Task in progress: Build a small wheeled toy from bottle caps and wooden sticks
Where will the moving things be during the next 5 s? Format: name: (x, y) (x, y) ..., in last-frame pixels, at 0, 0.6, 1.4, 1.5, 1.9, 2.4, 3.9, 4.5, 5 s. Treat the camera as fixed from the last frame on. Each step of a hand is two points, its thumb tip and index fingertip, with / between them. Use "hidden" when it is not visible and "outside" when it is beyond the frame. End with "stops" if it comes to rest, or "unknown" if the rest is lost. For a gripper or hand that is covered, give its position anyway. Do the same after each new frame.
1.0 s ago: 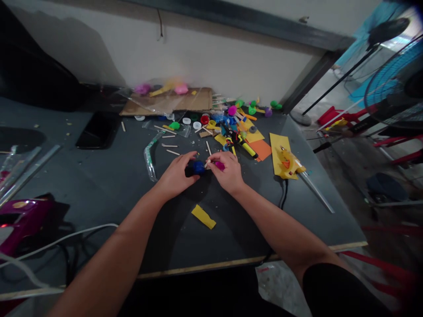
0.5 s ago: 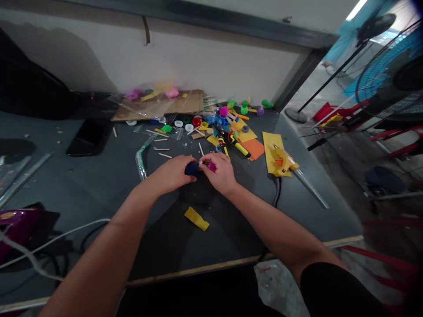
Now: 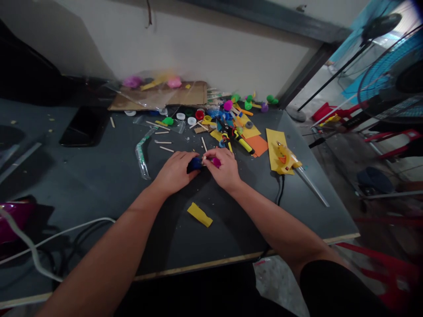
toy frame with blue and pink bottle caps: (204, 165) (204, 163) (204, 164) (204, 165) (204, 176) (205, 173) (196, 145) stops
short wooden stick: (205, 160) (205, 159) (204, 160) (205, 159) (204, 172) (206, 169) (196, 130) (187, 136) (176, 130)
left hand: (198, 170)/(200, 156) (197, 170)/(200, 153) (196, 169)/(200, 155) (195, 170)/(200, 158) (192, 182)/(199, 173) (194, 178)/(198, 170) (180, 135)/(181, 129) (187, 139)/(187, 138) (169, 125)/(168, 125)
right hand: (205, 160)/(204, 158) (205, 159)/(204, 158) (206, 159)/(205, 157) (206, 160)/(205, 157) (206, 173)/(204, 172) (207, 169)/(206, 167) (198, 129)/(199, 124) (190, 141)/(186, 127) (282, 162)/(289, 171)

